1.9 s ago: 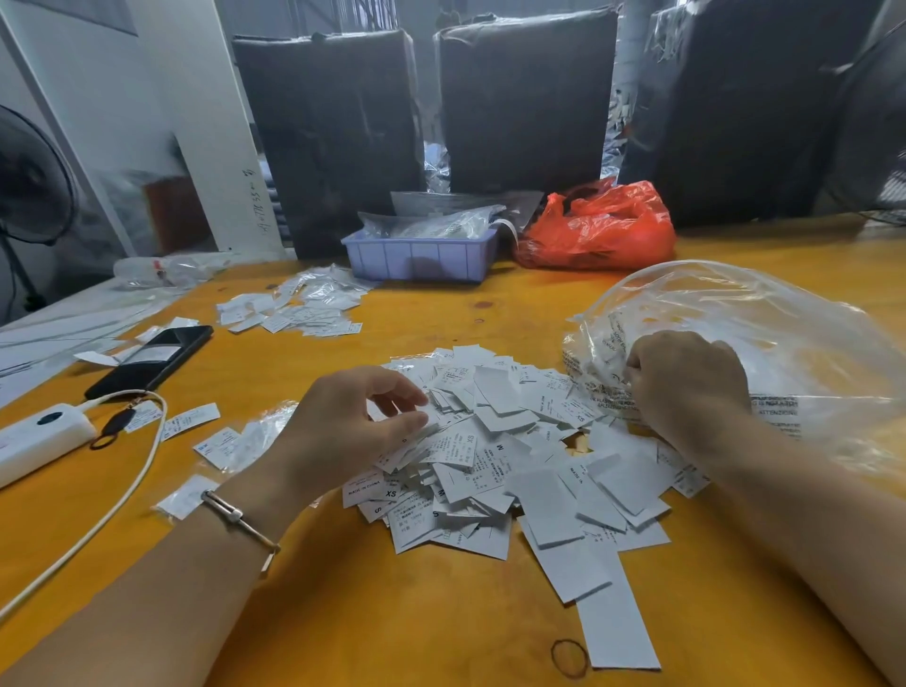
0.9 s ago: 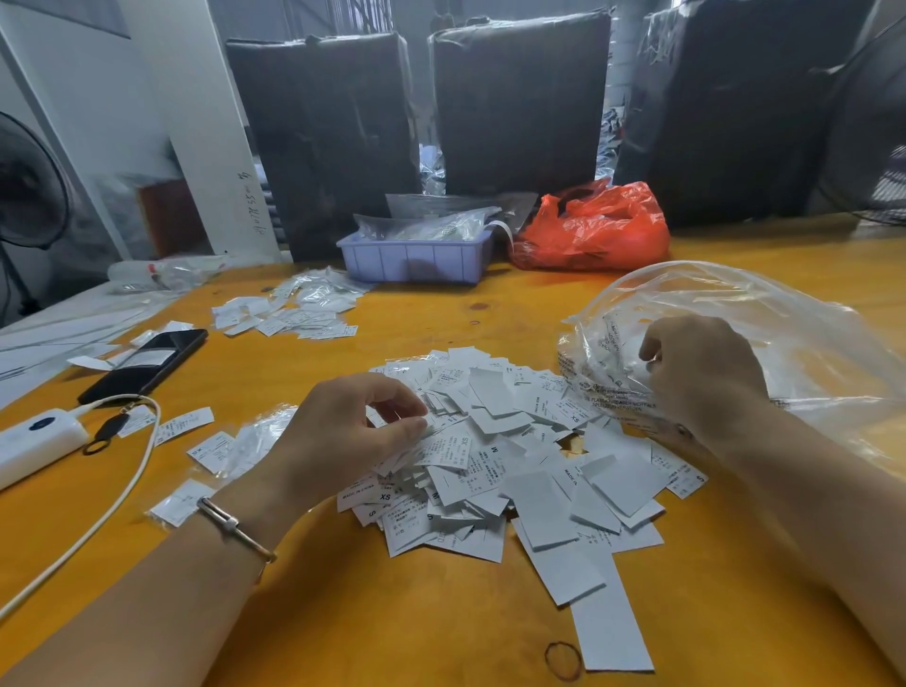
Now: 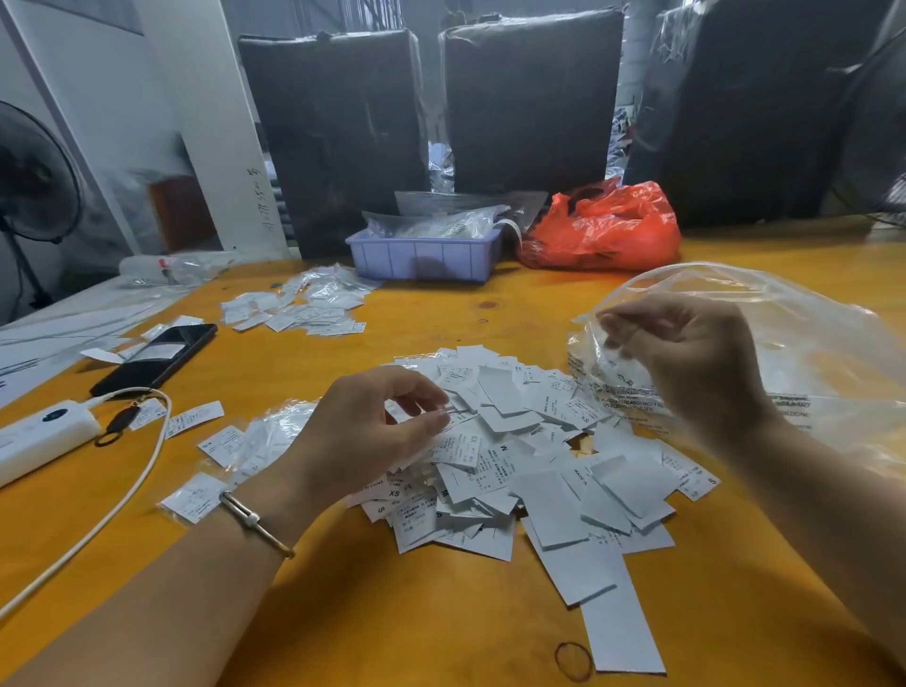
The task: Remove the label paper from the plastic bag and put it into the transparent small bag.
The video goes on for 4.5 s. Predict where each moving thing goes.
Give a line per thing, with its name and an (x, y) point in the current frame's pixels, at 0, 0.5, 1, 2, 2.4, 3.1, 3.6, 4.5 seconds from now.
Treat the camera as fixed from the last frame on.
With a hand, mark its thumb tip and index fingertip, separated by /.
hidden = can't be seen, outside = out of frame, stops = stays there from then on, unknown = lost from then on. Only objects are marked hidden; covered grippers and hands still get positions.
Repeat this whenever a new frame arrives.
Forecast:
small transparent bag: (600, 337) (489, 424) (448, 412) (432, 397) (439, 395) stops
white printed paper label: (551, 509) (551, 509) (551, 509) (547, 385) (536, 383) (536, 365) (529, 364) (513, 382)
left hand: (449, 415)/(449, 399) (503, 429)/(494, 423) (441, 406)/(432, 391) (443, 391)/(440, 393) (466, 418)/(455, 366) (457, 407)/(442, 371) (452, 397)/(442, 363) (452, 396)/(442, 360)
right hand: (602, 321)/(596, 314) (486, 402)/(493, 412) (541, 507)/(523, 457) (549, 401)/(561, 393) (546, 399)/(526, 347) (542, 369)/(537, 305) (534, 365)/(538, 340) (513, 384)/(523, 370)

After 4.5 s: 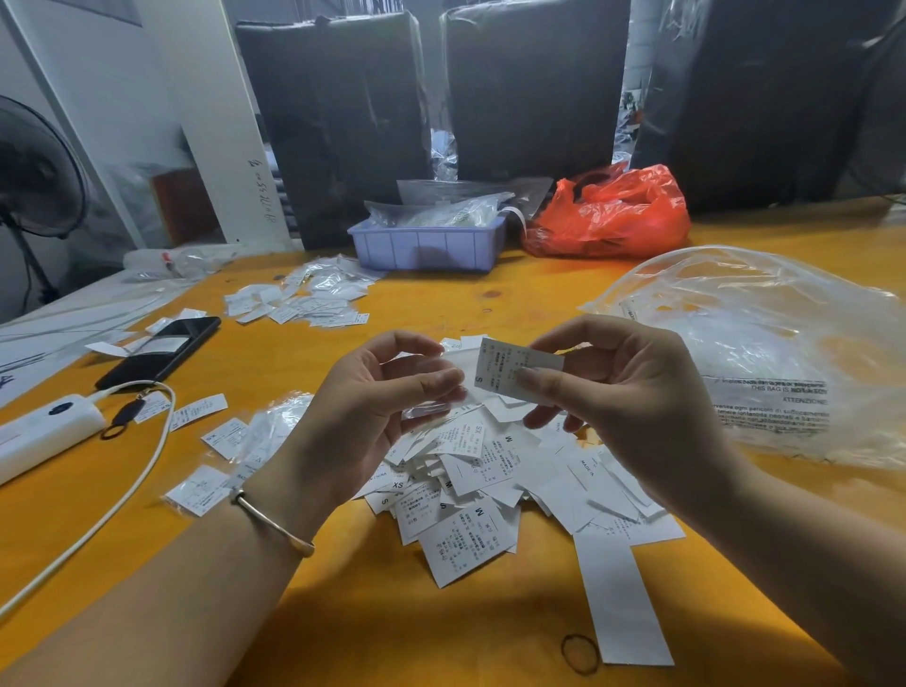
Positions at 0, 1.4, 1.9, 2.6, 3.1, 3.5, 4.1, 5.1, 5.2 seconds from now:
small transparent bag: (443, 385) (493, 433) (488, 434) (486, 437) (476, 430) (469, 436) (346, 399) hidden hidden
white printed paper label: (518, 371) (531, 360) (529, 355) (530, 394) (500, 384) (469, 437) (346, 399) hidden hidden
left hand: (455, 386)/(445, 350) (488, 400)/(493, 409) (496, 416)/(494, 411) (498, 417)/(500, 418) (488, 400)/(493, 402) (485, 407)/(490, 407) (361, 358)/(363, 377) (360, 383)/(350, 380) (364, 380)/(356, 380)
right hand: (518, 373)/(527, 359) (526, 374)/(522, 368) (530, 359)/(530, 330) (532, 394)/(524, 378) (533, 365)/(519, 338) (497, 397)/(486, 399) (529, 370)/(506, 348) (706, 353)/(691, 355) (709, 352)/(694, 358)

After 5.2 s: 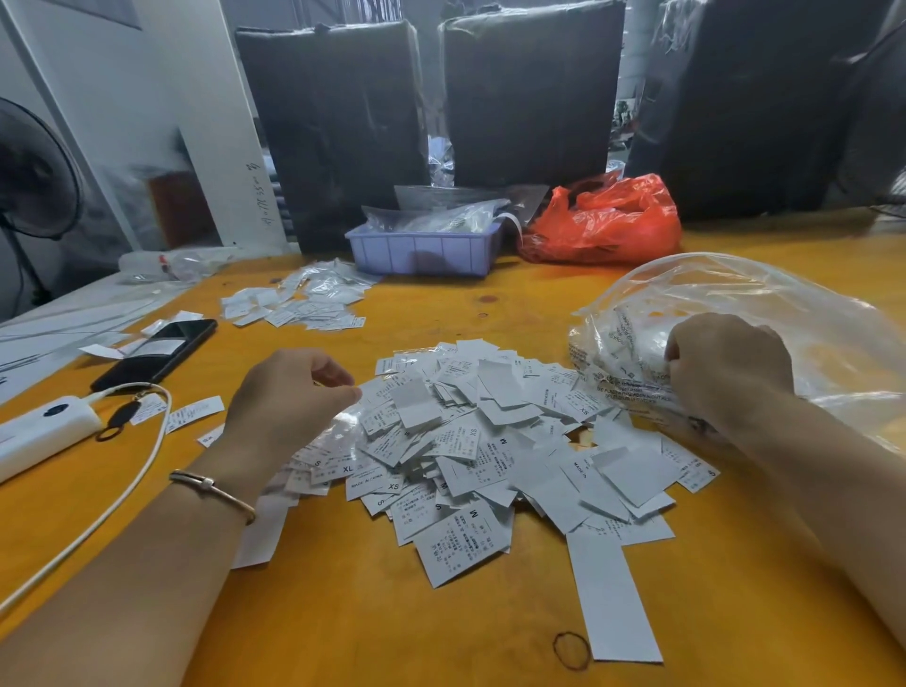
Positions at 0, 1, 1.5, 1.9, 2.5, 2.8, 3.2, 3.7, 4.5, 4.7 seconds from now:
small transparent bag: hidden (495, 378) (454, 387) (431, 386) (434, 378) (469, 410) (486, 412) (484, 424) (489, 434) (485, 439)
white printed paper label: (462, 541) (462, 541) (462, 541) (458, 543) (489, 456) (554, 360) (533, 351) (535, 361) (519, 389) (522, 413)
left hand: (361, 383)/(353, 382) (486, 397)/(477, 346) (469, 401)/(459, 410) (449, 387)/(434, 383) (457, 388)/(448, 388) (473, 412)/(473, 413) (490, 436)/(489, 432) (491, 436)/(492, 432) (494, 440)/(498, 438) (491, 437)/(497, 441)
right hand: (699, 357)/(685, 363) (532, 385)/(527, 344) (507, 407)/(510, 371) (460, 563)/(425, 495) (495, 459)/(491, 446) (560, 370)/(537, 298) (538, 347)/(539, 320) (543, 343)/(535, 332) (529, 361)/(517, 360) (529, 381)/(516, 387)

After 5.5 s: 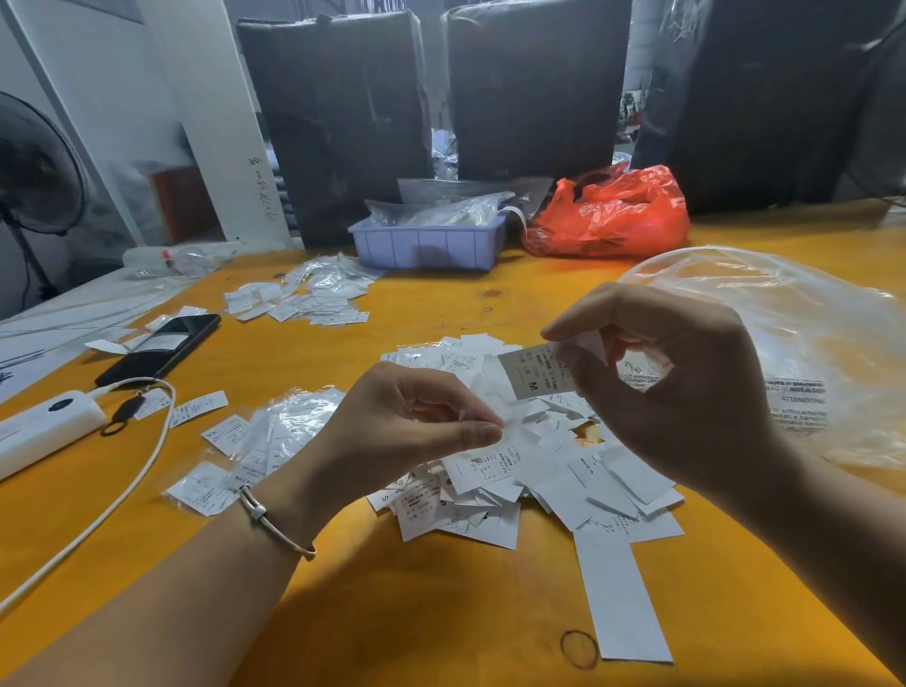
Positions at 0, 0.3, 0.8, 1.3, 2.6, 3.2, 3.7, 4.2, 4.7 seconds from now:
small transparent bag: (486, 435) (486, 435) (485, 434) (485, 436) (463, 417) (433, 405) (321, 423) hidden hidden
white printed paper label: (549, 367) (557, 362) (543, 375) (536, 384) (463, 420) (433, 408) (321, 426) hidden hidden
left hand: (495, 435)/(499, 424) (496, 433)/(497, 421) (495, 430)/(498, 420) (495, 429)/(495, 423) (490, 391)/(495, 392) (442, 365)/(444, 374) (333, 406)/(332, 396) (403, 376)/(411, 366) (409, 385)/(419, 375)
right hand: (569, 345)/(547, 336) (579, 343)/(553, 333) (565, 356)/(543, 349) (551, 359)/(536, 363) (482, 410)/(483, 369) (513, 384)/(519, 390) (588, 339)/(597, 352) (669, 348)/(687, 341) (666, 338)/(696, 344)

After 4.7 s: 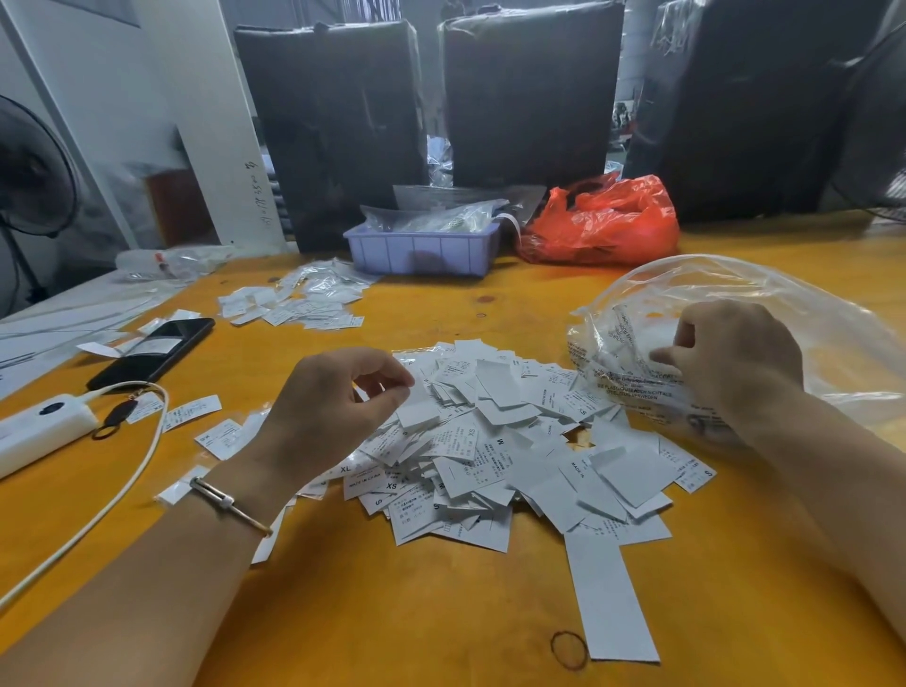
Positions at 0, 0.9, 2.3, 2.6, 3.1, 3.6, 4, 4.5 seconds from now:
small transparent bag: (665, 344) (567, 320) (459, 410) (470, 399) (477, 394) (482, 395) stops
white printed paper label: (593, 487) (593, 487) (583, 482) (552, 392) (551, 362) (552, 336) (542, 346) (543, 344)
left hand: (403, 390)/(413, 380) (428, 391)/(430, 376) (460, 411)/(453, 410) (463, 399)/(461, 404) (468, 411)/(465, 404) (474, 412)/(471, 408) stops
right hand: (655, 344)/(684, 350) (601, 322)/(597, 313) (546, 465)/(561, 476) (553, 363)/(561, 380) (554, 373)/(559, 363) (541, 350)/(536, 342) (535, 358)/(526, 363) (539, 353)/(527, 357)

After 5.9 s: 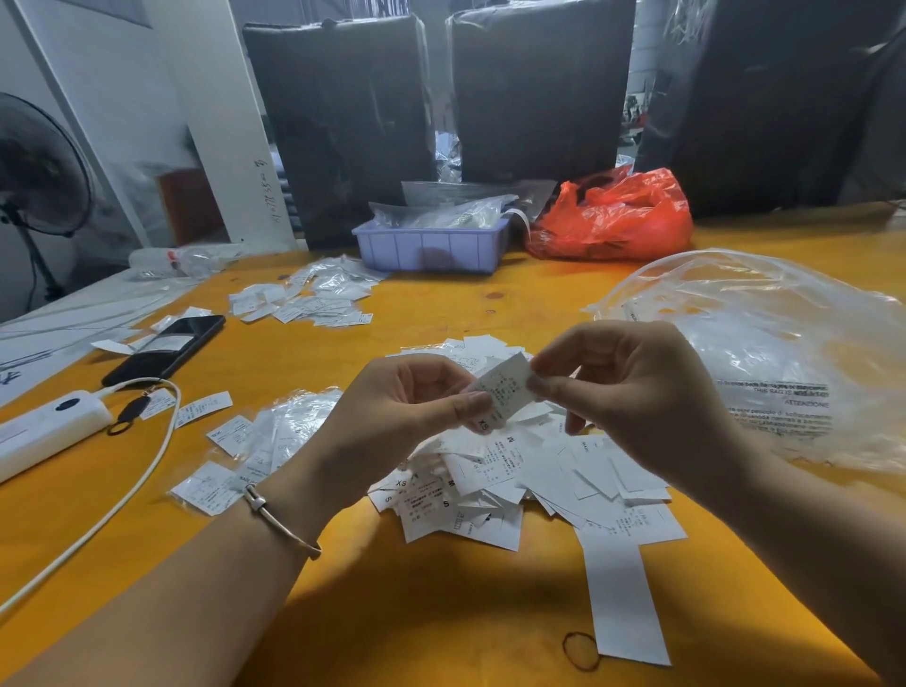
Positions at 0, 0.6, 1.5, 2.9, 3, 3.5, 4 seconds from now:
small transparent bag: (486, 402) (474, 397) (505, 432) hidden hidden hidden hidden
white printed paper label: (500, 392) (475, 396) (505, 439) hidden hidden hidden hidden
small transparent bag: hidden hidden hidden hidden hidden (663, 313) (500, 392)
left hand: (494, 401)/(493, 404) (478, 385)/(484, 390) (490, 402)/(490, 400) (341, 374)/(333, 350) (361, 378)/(355, 355) (410, 397)/(409, 376) (508, 414)/(504, 358)
right hand: (531, 381)/(532, 375) (505, 416)/(491, 386) (507, 397)/(518, 401) (718, 363)/(700, 369) (703, 351)/(695, 362) (670, 301)/(678, 295) (523, 404)/(518, 362)

